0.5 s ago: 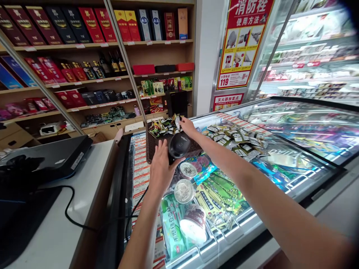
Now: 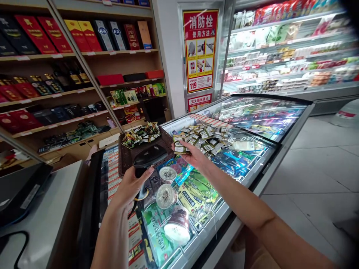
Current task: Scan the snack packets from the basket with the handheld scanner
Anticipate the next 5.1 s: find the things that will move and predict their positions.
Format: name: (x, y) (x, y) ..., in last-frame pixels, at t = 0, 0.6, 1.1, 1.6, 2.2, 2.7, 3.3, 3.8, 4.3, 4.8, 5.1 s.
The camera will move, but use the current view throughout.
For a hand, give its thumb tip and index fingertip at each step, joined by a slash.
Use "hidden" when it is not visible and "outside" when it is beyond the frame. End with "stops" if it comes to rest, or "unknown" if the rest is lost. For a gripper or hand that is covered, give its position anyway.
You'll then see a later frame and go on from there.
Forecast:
black handheld barcode scanner: (146, 162) (151, 160) (148, 164) (149, 164) (153, 164) (153, 164) (149, 162) (136, 167) (105, 173) (110, 171) (118, 167)
small gold-edged snack packets: (179, 146) (183, 148) (183, 148) (184, 147) (184, 149) (183, 150) (186, 147) (209, 140) hidden hidden hidden
small gold-edged snack packets: hidden hidden hidden hidden hidden hidden hidden hidden hidden (152, 131) (161, 129)
left hand: (155, 167)/(153, 167) (158, 164)/(158, 164) (154, 162)/(156, 161) (155, 161)/(158, 166) (162, 165)/(160, 170) (164, 166)/(161, 171) (159, 166)/(156, 168) (143, 163)/(144, 163) (112, 167)/(118, 169) (116, 167)/(122, 170) (125, 164)/(131, 165)
right hand: (180, 140)/(180, 139) (189, 139)/(190, 139) (191, 139)/(192, 139) (192, 138)/(193, 139) (192, 139)/(194, 139) (189, 139)/(189, 140) (193, 136)/(194, 136) (207, 139)/(211, 137) (157, 134)/(156, 131) (155, 129)/(154, 128) (166, 126)/(167, 128)

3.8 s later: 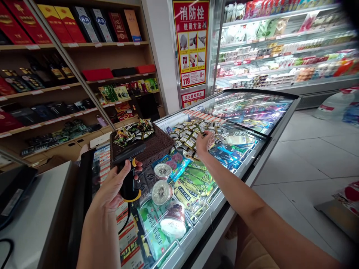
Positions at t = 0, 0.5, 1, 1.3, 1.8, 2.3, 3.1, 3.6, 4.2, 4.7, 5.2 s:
black handheld barcode scanner: (127, 164) (93, 173) (99, 171) (108, 166) (130, 163) (130, 164) (140, 168) (132, 168) (112, 167) (102, 170) (110, 169)
small gold-edged snack packets: hidden hidden (145, 128) (154, 126) (187, 148) (180, 158) (191, 152) (208, 129) hidden hidden hidden
left hand: (135, 160)/(136, 161) (101, 166)/(109, 168) (105, 166)/(114, 169) (114, 163)/(122, 163) (138, 163)/(142, 164) (137, 163)/(140, 165) (147, 172)/(145, 179) (140, 168)/(144, 171) (121, 163)/(125, 168) (112, 165)/(116, 169) (119, 164)/(122, 169)
right hand: (201, 134)/(204, 132) (150, 130)/(149, 128) (147, 125)/(147, 125) (159, 122)/(160, 124) (191, 137)/(184, 141) (183, 148)/(180, 143) (195, 141)/(191, 134) (213, 121)/(216, 124) (192, 118)/(193, 115) (146, 143)/(143, 134) unknown

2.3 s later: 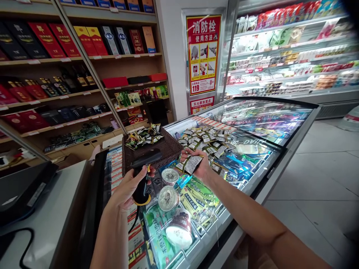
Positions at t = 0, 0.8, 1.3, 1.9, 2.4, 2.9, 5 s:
black handheld barcode scanner: (143, 166) (152, 171) (145, 170) (126, 168) (117, 170) (124, 169) (114, 169)
small gold-edged snack packets: (190, 164) (201, 159) (219, 136) hidden hidden hidden hidden
small gold-edged snack packets: hidden hidden hidden hidden (152, 142) hidden (201, 125)
left hand: (150, 166)/(151, 168) (159, 175)/(156, 182) (153, 171)/(155, 174) (135, 165)/(137, 170) (126, 166)/(129, 170) (133, 165)/(135, 171) (123, 166)/(127, 169)
right hand: (193, 154)/(190, 149) (205, 148)/(202, 140) (224, 129)/(227, 131) (203, 124)/(203, 122) (156, 147)/(153, 138) unknown

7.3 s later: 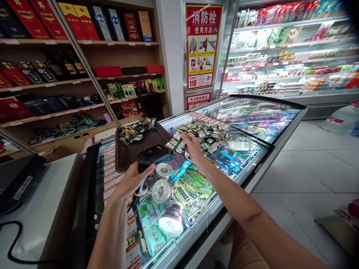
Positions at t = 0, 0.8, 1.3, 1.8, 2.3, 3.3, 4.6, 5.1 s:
black handheld barcode scanner: (149, 159) (142, 158) (129, 159) (110, 161) (107, 163) (112, 162) (144, 157) (147, 157)
small gold-edged snack packets: (177, 141) (204, 131) hidden hidden hidden hidden hidden hidden
small gold-edged snack packets: hidden hidden hidden hidden (127, 140) (148, 133) (185, 137) (186, 137)
left hand: (157, 165)/(154, 168) (151, 163)/(149, 165) (138, 162)/(138, 165) (118, 162)/(121, 166) (115, 162)/(120, 167) (122, 163)/(123, 166) (153, 163)/(150, 166) (155, 163)/(152, 165)
right hand: (181, 134)/(181, 136) (199, 132)/(204, 130) (188, 149)/(188, 151) (136, 142)/(136, 140) (132, 146)/(125, 136) (146, 136)/(146, 132) (184, 139)/(187, 137) (188, 133)/(186, 134)

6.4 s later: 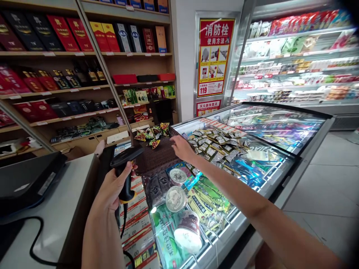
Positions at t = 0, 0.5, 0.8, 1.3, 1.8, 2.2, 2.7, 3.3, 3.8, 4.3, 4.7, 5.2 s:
black handheld barcode scanner: (125, 164) (125, 164) (131, 163) (156, 161) (162, 161) (160, 160) (140, 161) (117, 165) (129, 165) (140, 160) (152, 160) (162, 159)
small gold-edged snack packets: hidden (149, 146) (159, 139) (195, 152) (198, 149) (219, 135) hidden hidden hidden hidden hidden hidden
small gold-edged snack packets: hidden hidden hidden hidden hidden hidden hidden (144, 135) (150, 141) (194, 135) (201, 145) (203, 153)
left hand: (136, 162)/(135, 166) (135, 163)/(136, 168) (141, 163)/(141, 168) (163, 166)/(161, 170) (169, 167)/(164, 172) (167, 166)/(163, 170) (150, 164)/(146, 169) (128, 165)/(127, 174) (138, 165)/(136, 172) (152, 162)/(149, 167) (164, 164)/(158, 168) (173, 166)/(166, 169)
right hand: (174, 145)/(171, 140) (155, 151)/(150, 149) (160, 139)/(161, 138) (201, 142)/(202, 150) (205, 141)/(203, 147) (221, 133)/(217, 137) (214, 137)/(219, 132) (151, 138)/(146, 132) (148, 148)/(150, 143) (197, 139)/(199, 141) (202, 150)/(203, 143) (204, 148)/(211, 147)

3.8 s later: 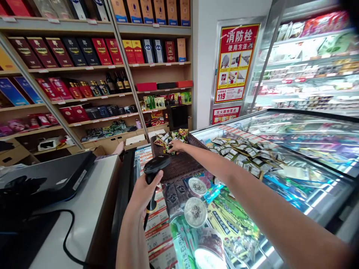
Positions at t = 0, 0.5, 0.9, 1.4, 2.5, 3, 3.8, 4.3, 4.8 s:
black handheld barcode scanner: (155, 169) (168, 165) (180, 166) (190, 167) (190, 167) (164, 166) (155, 167) (171, 166) (193, 170)
small gold-edged snack packets: (171, 146) (222, 142) (229, 154) (232, 163) (246, 151) hidden hidden hidden hidden
small gold-edged snack packets: hidden hidden hidden hidden hidden hidden (180, 142) (199, 152) (225, 160)
left hand: (164, 170)/(160, 177) (181, 169)/(174, 173) (194, 172)/(184, 176) (203, 176)/(192, 178) (203, 176)/(192, 179) (175, 170)/(170, 174) (165, 170)/(161, 174) (182, 172)/(176, 175) (206, 179)/(194, 183)
right hand: (168, 153)/(170, 147) (225, 147)/(227, 150) (231, 160)/(231, 152) (233, 158)/(239, 157) (242, 151)/(244, 151) (235, 153)/(237, 148) (177, 145)/(178, 141) (203, 145)/(206, 148) (237, 153)/(237, 161)

